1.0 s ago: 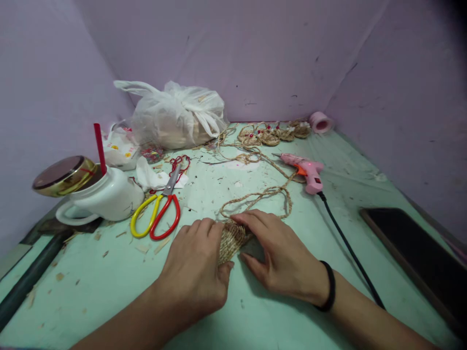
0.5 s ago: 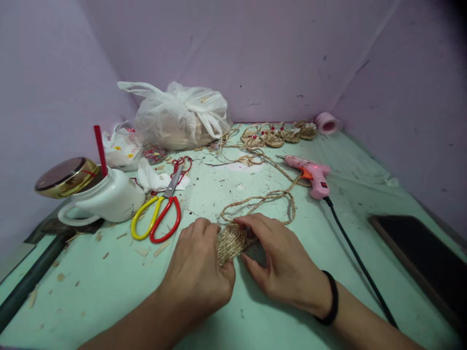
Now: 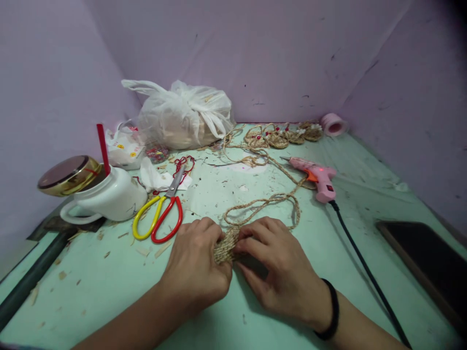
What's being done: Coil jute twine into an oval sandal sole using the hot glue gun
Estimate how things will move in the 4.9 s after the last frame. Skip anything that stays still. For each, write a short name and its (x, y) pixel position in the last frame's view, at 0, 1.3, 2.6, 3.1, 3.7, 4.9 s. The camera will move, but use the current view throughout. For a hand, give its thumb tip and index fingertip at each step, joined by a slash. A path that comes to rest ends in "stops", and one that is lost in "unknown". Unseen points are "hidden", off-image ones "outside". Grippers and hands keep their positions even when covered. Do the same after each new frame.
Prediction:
coiled jute twine sole: (226, 246) (225, 249) (226, 244) (216, 249) (222, 254) (221, 246)
left hand: (219, 257)/(221, 252) (218, 267)/(224, 254) (217, 260)/(223, 244) (201, 231)/(203, 207) (216, 250)/(220, 250) (218, 254)/(220, 238)
right hand: (242, 260)/(234, 256) (237, 260)/(226, 257) (237, 254)/(231, 254) (236, 256)/(230, 257) (241, 262)/(233, 262) (337, 182)/(341, 201)

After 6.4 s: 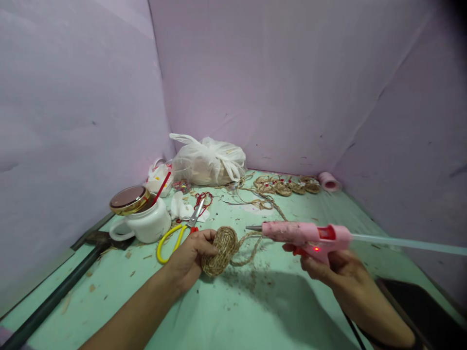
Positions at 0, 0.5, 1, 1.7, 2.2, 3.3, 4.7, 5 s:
pink hot glue gun: (308, 238) (296, 248) (296, 246) (297, 244) (298, 243) (297, 245) stops
left hand: (219, 253)/(224, 242) (220, 254)/(224, 243) (219, 255)/(225, 241) (220, 255)/(228, 242) (222, 257)/(226, 246) (220, 255)/(223, 244) (220, 260)/(223, 250) (218, 260)/(222, 253)
right hand: (301, 258)/(290, 250) (292, 263)/(282, 258) (293, 260)/(288, 261) (292, 261)/(303, 274) (293, 258)/(305, 274) (295, 262)/(303, 274) (296, 263)/(290, 267) (295, 264)/(294, 271)

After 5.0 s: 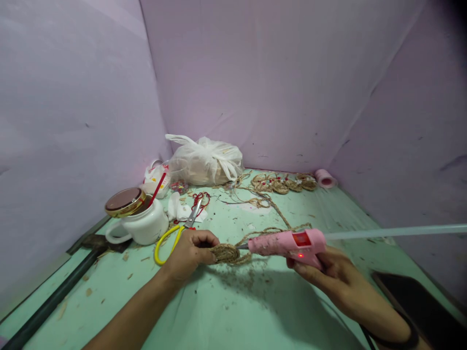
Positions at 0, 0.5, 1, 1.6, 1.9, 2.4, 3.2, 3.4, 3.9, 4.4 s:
coiled jute twine sole: (223, 254) (223, 255) (224, 255) (225, 255) (227, 258) (217, 260) (234, 283) stops
pink hot glue gun: (293, 246) (290, 247) (287, 248) (285, 250) (287, 240) (315, 220) (316, 228) stops
left hand: (215, 260)/(219, 253) (214, 262)/(220, 257) (212, 261)/(224, 258) (213, 262)/(229, 261) (217, 265)/(228, 261) (219, 261)/(220, 252) (230, 288)/(235, 274) (234, 298)/(243, 277) (229, 295)/(238, 277) (230, 298)/(238, 280)
right hand: (291, 261)/(290, 268) (289, 262)/(288, 267) (288, 265)/(280, 262) (285, 266)/(275, 261) (287, 253)/(284, 253) (310, 229)/(316, 219) (264, 298)/(264, 308) (263, 299)/(263, 305) (267, 304)/(266, 305) (268, 298)/(268, 301)

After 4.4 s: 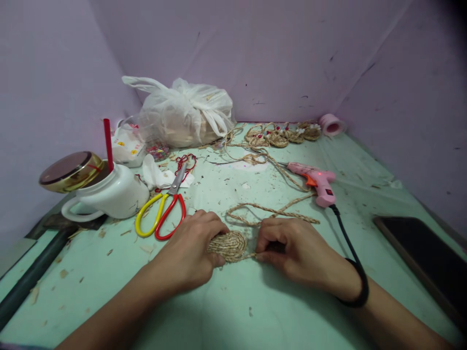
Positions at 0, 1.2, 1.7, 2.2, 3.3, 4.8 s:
coiled jute twine sole: (227, 246) (231, 249) (229, 249) (235, 252) (241, 257) (242, 254)
left hand: (222, 260)/(230, 242) (220, 259)/(234, 244) (227, 249)/(236, 223) (216, 256)/(234, 237) (223, 252)/(242, 251) (220, 253)/(239, 243)
right hand: (262, 255)/(263, 259) (259, 239)/(253, 242) (265, 248)/(258, 249) (261, 246)/(259, 244) (258, 246)/(256, 245) (273, 222)/(263, 223)

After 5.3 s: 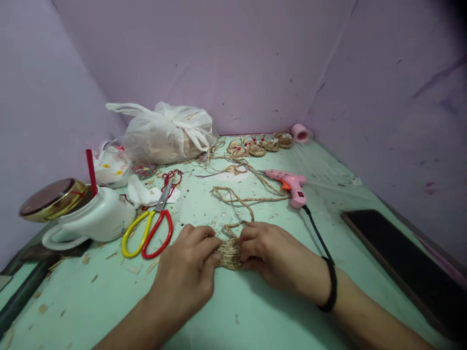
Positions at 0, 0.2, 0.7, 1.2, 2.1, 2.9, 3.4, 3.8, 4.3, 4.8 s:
coiled jute twine sole: (230, 254) (226, 254) (220, 255) (223, 257) (218, 260) (211, 304) stops
left hand: (216, 253)/(224, 251) (209, 249)/(216, 261) (215, 265)/(216, 253) (214, 270)/(227, 259) (220, 268)/(220, 246) (179, 220)/(177, 228) (226, 272)/(225, 264) (225, 262)/(217, 267) (181, 222)/(177, 253) (214, 251)/(223, 257)
right hand: (245, 261)/(246, 272) (246, 259)/(245, 274) (240, 263)/(240, 267) (238, 264)/(238, 265) (240, 235)/(236, 238) (278, 197)/(280, 217) (214, 271)/(240, 273) (214, 265)/(233, 270) (216, 269)/(233, 277) (218, 316)/(228, 285)

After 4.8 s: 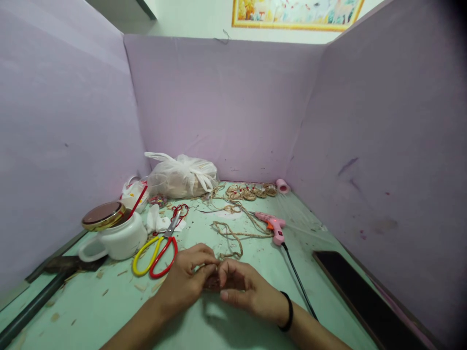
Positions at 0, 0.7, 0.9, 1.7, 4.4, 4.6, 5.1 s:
left hand: (216, 263)/(222, 270) (196, 239)/(180, 259) (210, 270)/(207, 259) (211, 289)/(214, 273) unknown
right hand: (220, 295)/(225, 288) (234, 259)/(231, 255) (236, 275)/(245, 270) (219, 283)/(224, 274) unknown

